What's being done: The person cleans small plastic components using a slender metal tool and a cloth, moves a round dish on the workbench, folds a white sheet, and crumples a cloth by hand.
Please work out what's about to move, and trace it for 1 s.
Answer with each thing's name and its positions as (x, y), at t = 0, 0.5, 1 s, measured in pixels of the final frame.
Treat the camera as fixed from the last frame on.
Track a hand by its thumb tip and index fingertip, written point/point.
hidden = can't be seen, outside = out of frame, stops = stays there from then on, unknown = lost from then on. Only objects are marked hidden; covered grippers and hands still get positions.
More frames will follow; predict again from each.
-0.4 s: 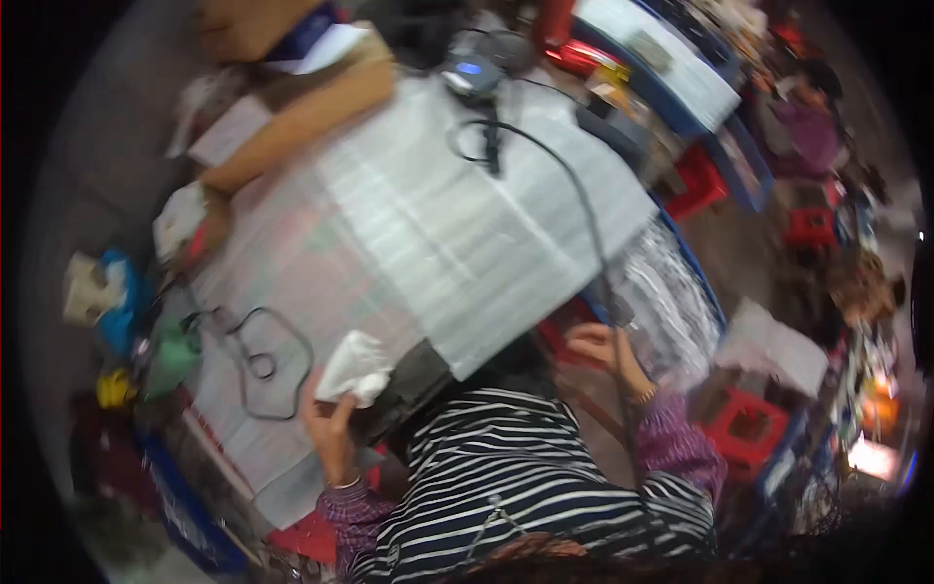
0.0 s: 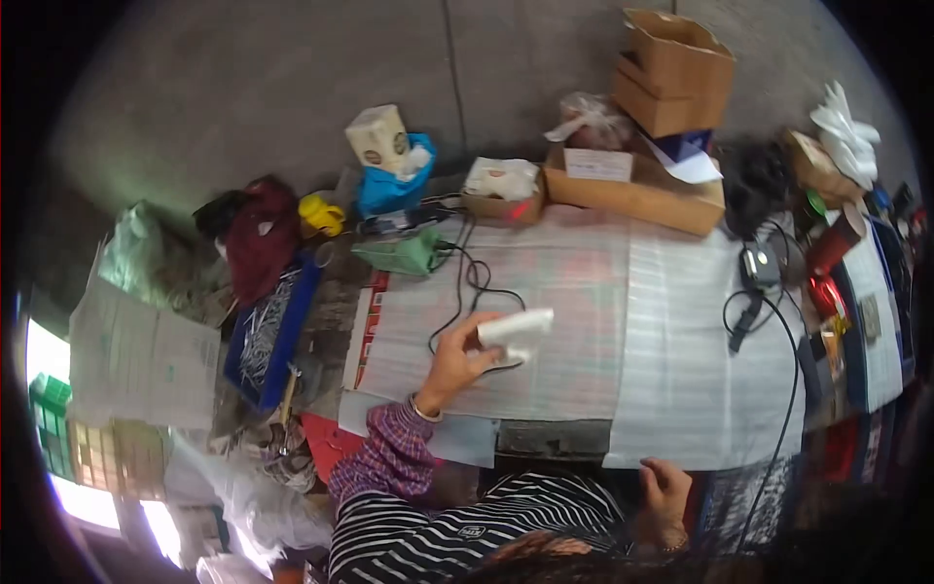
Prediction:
crumpled white cloth: (517, 333) (402, 147) (429, 159)
left hand: (499, 355)/(499, 320) (400, 155)/(386, 137) (419, 166)/(420, 160)
right hand: (645, 470)/(647, 463) (618, 442)/(618, 439) (618, 444)/(618, 440)

